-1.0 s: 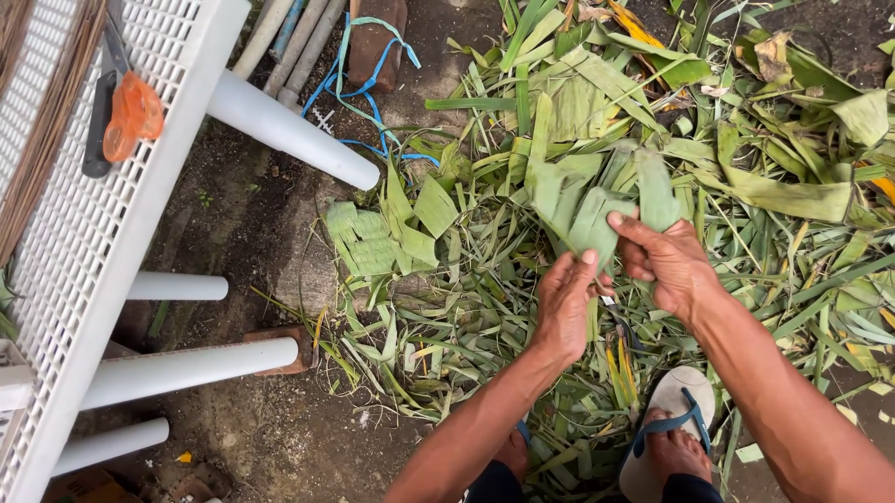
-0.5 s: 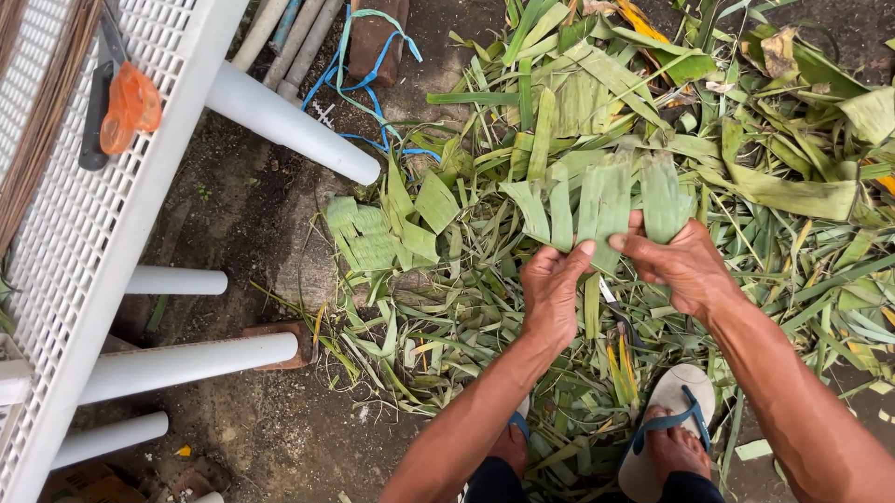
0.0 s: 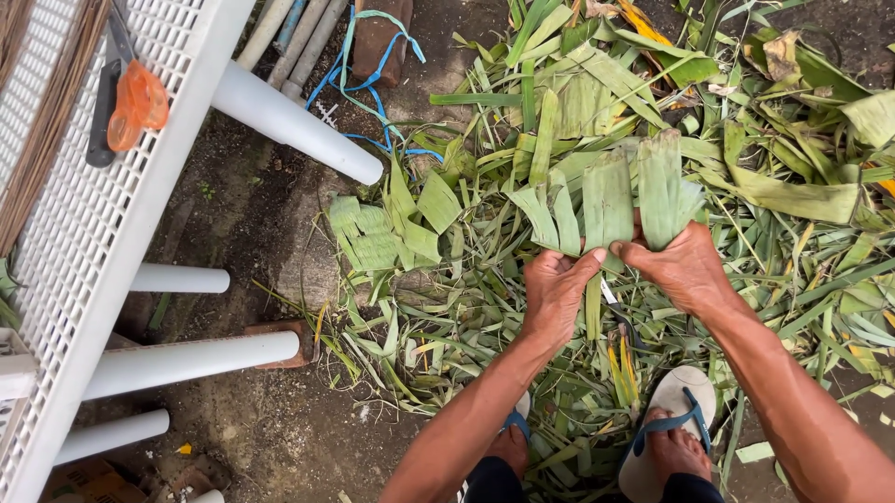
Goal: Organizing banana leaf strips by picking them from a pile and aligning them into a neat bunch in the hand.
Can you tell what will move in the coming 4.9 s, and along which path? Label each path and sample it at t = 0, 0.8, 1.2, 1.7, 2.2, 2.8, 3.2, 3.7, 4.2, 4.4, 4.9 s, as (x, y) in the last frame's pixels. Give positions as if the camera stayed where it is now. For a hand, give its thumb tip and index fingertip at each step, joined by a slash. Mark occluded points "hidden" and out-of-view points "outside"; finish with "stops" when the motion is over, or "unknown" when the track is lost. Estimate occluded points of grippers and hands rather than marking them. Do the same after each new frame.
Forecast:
bunch of banana leaf strips: (664, 193) (665, 194) (666, 193) (876, 143) (657, 201) (664, 200) (727, 184) (673, 217) (639, 203) (636, 208) (672, 189)
split banana leaf piece with rib: (576, 212) (575, 211) (577, 212) (575, 221) (556, 223) (558, 214) (562, 205) (552, 218) (559, 228) (567, 233) (574, 234)
left hand: (598, 258)/(586, 258) (609, 259)/(605, 245) (609, 255)/(606, 246) (588, 263)/(578, 261) (579, 246)/(578, 240) (551, 234)/(563, 244) (557, 240)/(566, 245) (578, 259)/(569, 259) (583, 267)/(582, 256) (586, 267)/(586, 263) (579, 260)/(584, 271)
right hand: (627, 253)/(637, 243) (614, 247)/(626, 238) (610, 245)/(623, 247) (801, 119)/(834, 121) (612, 237)/(629, 239) (609, 229)/(627, 238) (682, 179)/(694, 180) (656, 222)/(652, 218) (621, 236)/(599, 225) (615, 225)/(602, 220) (614, 226)/(625, 217)

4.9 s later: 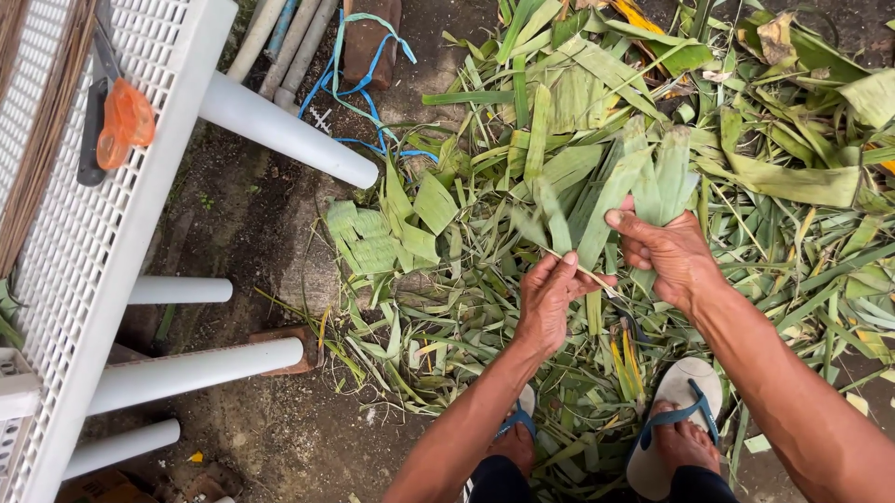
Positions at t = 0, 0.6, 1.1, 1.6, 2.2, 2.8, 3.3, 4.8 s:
bunch of banana leaf strips: (666, 182) (683, 188) (690, 187) (648, 195) (684, 179) (738, 148) (637, 198) (587, 236)
left hand: (575, 256)/(581, 267) (568, 260)/(565, 274) (565, 258)/(566, 260) (575, 263)/(581, 250) (553, 252)/(575, 236) (545, 260)/(565, 261) (524, 297)/(522, 279) (562, 248)/(575, 275)
right hand: (609, 221)/(620, 212) (665, 186)/(654, 204) (666, 193)/(645, 205) (611, 222)/(614, 226) (628, 194)/(642, 206) (679, 168)/(693, 163) (612, 237)/(620, 237) (570, 264)/(572, 287)

